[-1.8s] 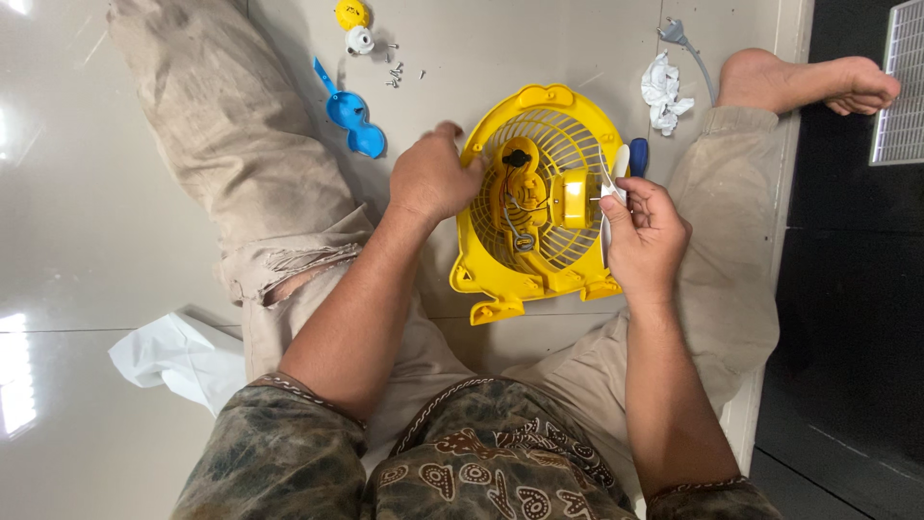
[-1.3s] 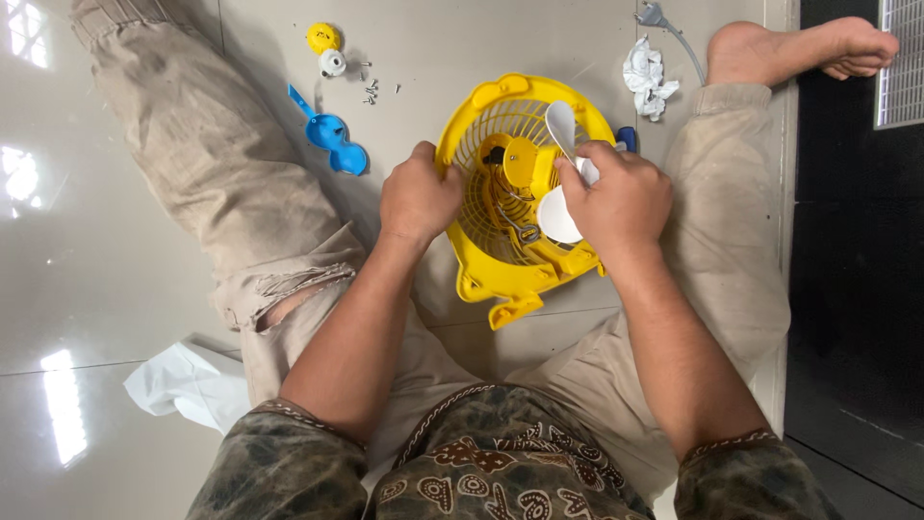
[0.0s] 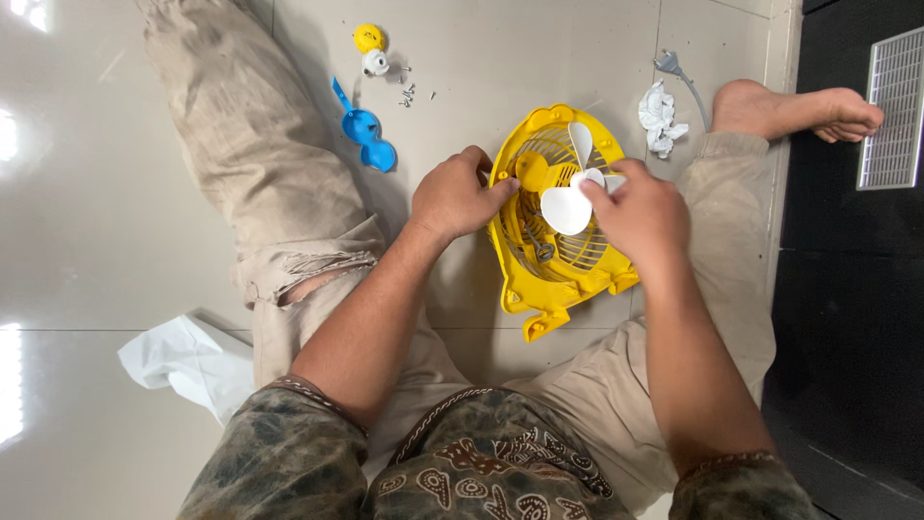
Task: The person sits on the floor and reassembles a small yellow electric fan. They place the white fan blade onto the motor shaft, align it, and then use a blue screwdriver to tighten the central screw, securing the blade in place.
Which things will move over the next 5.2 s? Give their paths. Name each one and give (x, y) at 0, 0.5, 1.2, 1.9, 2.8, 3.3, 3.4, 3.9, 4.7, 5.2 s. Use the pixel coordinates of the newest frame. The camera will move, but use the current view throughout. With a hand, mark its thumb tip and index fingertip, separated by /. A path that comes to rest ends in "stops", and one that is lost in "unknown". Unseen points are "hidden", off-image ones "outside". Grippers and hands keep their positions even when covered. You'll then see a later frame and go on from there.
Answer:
yellow fan housing with motor: (560, 214) (548, 191) (548, 191) (555, 192) (552, 213) (551, 210) (556, 211) (594, 220) (663, 225) (663, 225)
white three-blade fan propeller: (586, 183) (642, 189) stops
small crumpled white tissue: (660, 118) (660, 118) (660, 118) (675, 98) (603, 174) (601, 179) (589, 171) (686, 118) stops
left hand: (513, 186)/(484, 172) (677, 267)/(670, 179) (692, 264)/(652, 171) (584, 223)/(574, 163) (561, 252)/(543, 195) (567, 250)/(545, 195) (567, 252)/(546, 195) (579, 255)/(583, 182) (744, 242)/(754, 161) (572, 219)/(636, 216)
right hand: (588, 186)/(614, 171) (742, 234)/(681, 189) (682, 269)/(642, 224) (673, 142)/(681, 131) (625, 177)/(626, 165) (625, 194)/(626, 180) (607, 189)/(603, 178) (727, 150)/(773, 110) (761, 233)/(726, 194) (606, 299)/(633, 239)

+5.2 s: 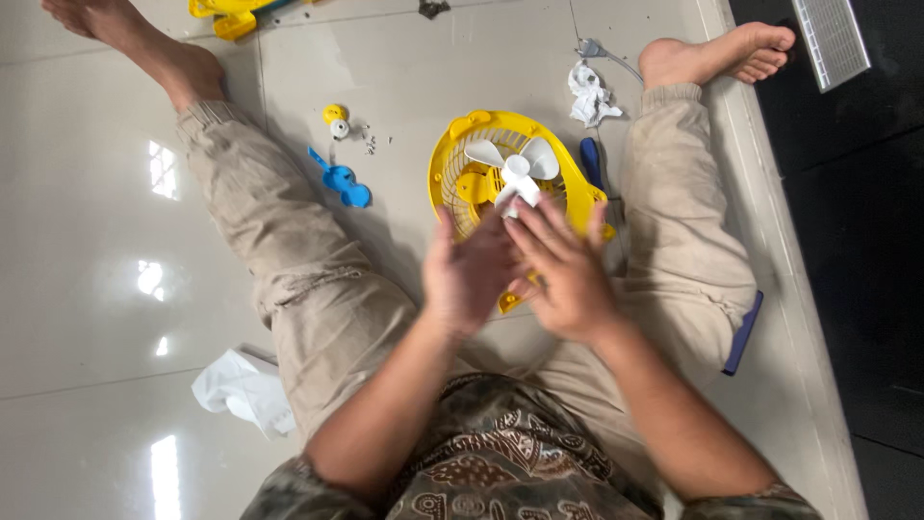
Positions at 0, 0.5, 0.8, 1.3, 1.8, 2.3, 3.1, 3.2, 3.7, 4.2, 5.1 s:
yellow fan housing with motor: (508, 195) (502, 209) (500, 206) (490, 202) (496, 206) (494, 207) (491, 206) (488, 205) (480, 205) (487, 196) (491, 187)
white three-blade fan propeller: (515, 169) (510, 176) (511, 183) (501, 181) (503, 184) (497, 185) (507, 170) (507, 169) (515, 172) (513, 164) (512, 161)
left hand: (440, 212)/(518, 194) (439, 226)/(433, 233) (436, 222)/(431, 234) (434, 221)/(433, 234) (435, 223)/(434, 234) (435, 222)/(436, 232) (436, 221)/(436, 234) (436, 220)/(436, 233) (433, 224)/(393, 203) (483, 265)/(474, 232) (511, 244)/(479, 210)
right hand: (514, 277)/(517, 215) (533, 191)/(512, 150) (536, 202)/(517, 171) (509, 196)/(507, 164) (512, 223)/(518, 170) (508, 219)/(478, 159) (493, 200)/(518, 159) (492, 196)/(520, 159) (493, 192)/(533, 162) (492, 187)/(534, 153) (491, 183)/(529, 150)

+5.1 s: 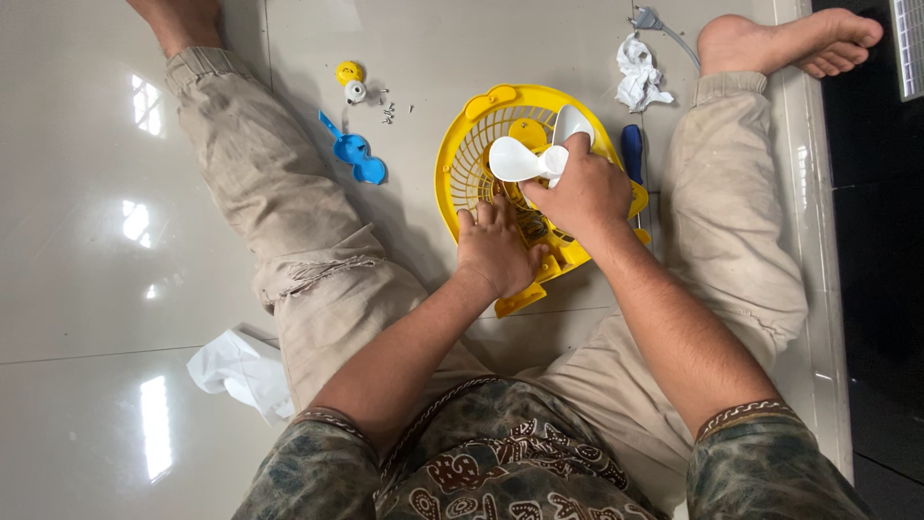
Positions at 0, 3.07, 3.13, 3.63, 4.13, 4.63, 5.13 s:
yellow fan housing with motor: (528, 188) (538, 232) (535, 232) (536, 232) (528, 217) (507, 204) (502, 200)
white three-blade fan propeller: (552, 162) hidden hidden hidden hidden (516, 179) (504, 181)
left hand: (541, 249)/(509, 210) (547, 251)/(503, 213) (547, 251)/(503, 212) (552, 252)/(506, 210) (552, 272)/(510, 230) (536, 299)/(502, 239) (531, 298)/(502, 254)

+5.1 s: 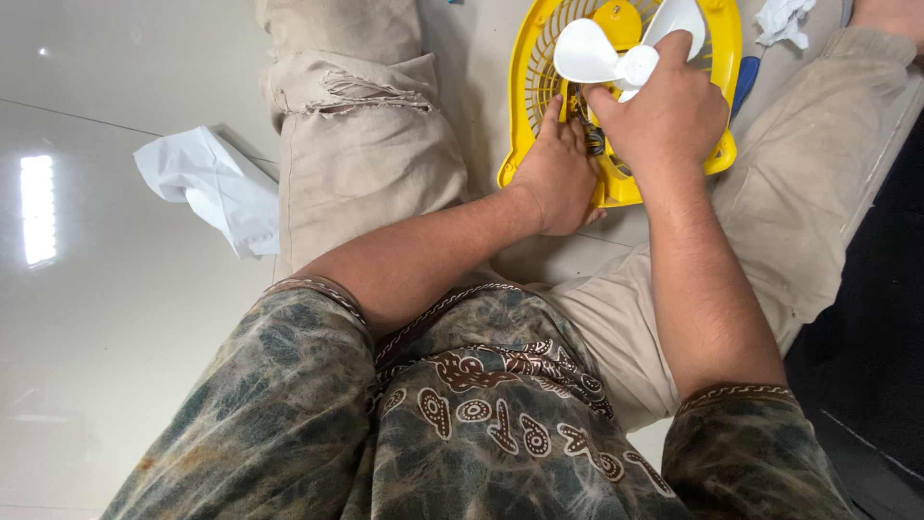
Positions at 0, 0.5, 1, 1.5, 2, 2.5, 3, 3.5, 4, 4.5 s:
white three-blade fan propeller: (637, 65) (633, 67) (645, 69) (639, 73) (636, 76) (629, 72) (625, 74) stops
left hand: (599, 217)/(579, 156) (561, 74)/(544, 55) (548, 35)/(534, 49) (547, 43)/(535, 58) stops
right hand: (593, 87)/(666, 58) (587, 88)/(653, 62) (599, 79)/(660, 66) (593, 84)/(655, 71) (587, 86)/(650, 71) (580, 84)/(643, 69) (579, 90)/(640, 69) (578, 93)/(632, 75) (581, 88)/(635, 77) (588, 101)/(637, 85)

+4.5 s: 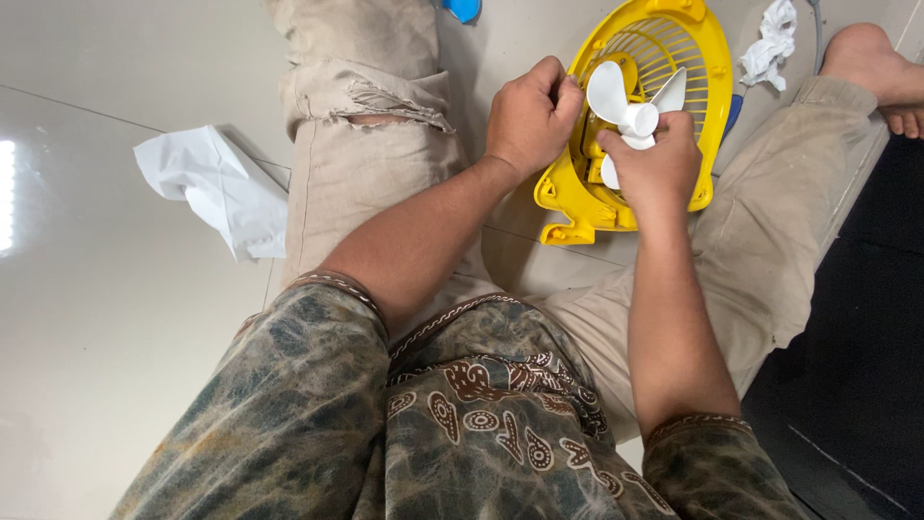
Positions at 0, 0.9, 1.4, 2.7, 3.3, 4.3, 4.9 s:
yellow fan housing with motor: (638, 123) (633, 124) (628, 125) (624, 131) (627, 138) (607, 137) (617, 140)
white three-blade fan propeller: (640, 120) (632, 124) (628, 122) (619, 124) (594, 132) (589, 127) (597, 130)
left hand: (574, 81)/(561, 92) (569, 85)/(558, 95) (566, 82)/(554, 95) (549, 58)/(536, 63) (604, 163)/(578, 131) (615, 183)/(587, 134) (623, 182)/(601, 118)
right hand: (604, 135)/(650, 124) (593, 141)/(644, 127) (583, 141)/(638, 123) (781, 145)/(781, 136) (690, 172)/(685, 178) (681, 179)/(673, 174) (666, 127)/(673, 116)

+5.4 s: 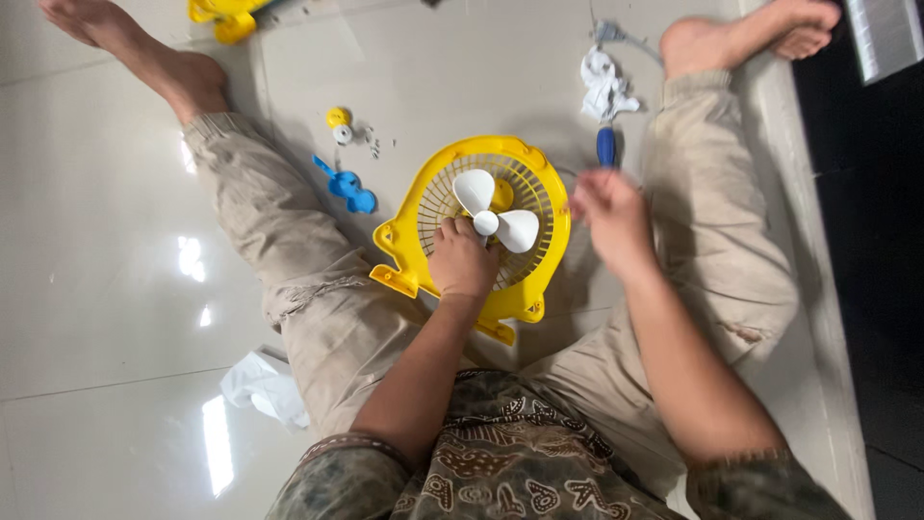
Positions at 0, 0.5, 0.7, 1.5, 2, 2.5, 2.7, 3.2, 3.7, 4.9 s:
yellow fan housing with motor: (476, 231) (474, 241) (479, 235) (478, 185) (462, 216) (455, 228) (454, 229) (461, 224) (475, 204) (475, 204)
white three-blade fan propeller: (485, 222) (488, 218) (488, 219) (486, 204) (482, 212) (477, 216) (477, 218) (475, 213) (485, 198) (485, 198)
small crumpled white tissue: (605, 85) (605, 85) (605, 85) (596, 109) (464, 163) (491, 182) (504, 186) (583, 88) (586, 74) (586, 74)
left hand: (498, 248)/(464, 225) (494, 244)/(467, 204) (492, 248)/(466, 208) (487, 240)/(468, 206) (486, 240)/(468, 210) (486, 242)/(469, 215) (488, 244)/(468, 215) (483, 238)/(467, 211) (489, 210)/(492, 208) (271, 83)/(308, 55)
right hand: (583, 191)/(581, 183) (582, 222)/(581, 216) (599, 208)/(601, 204) (600, 118)/(586, 91) (490, 175)/(466, 165) (500, 180)/(505, 175) (514, 183)/(521, 184) (594, 97)/(619, 66) (524, 257)/(529, 220) (608, 180)/(603, 158)

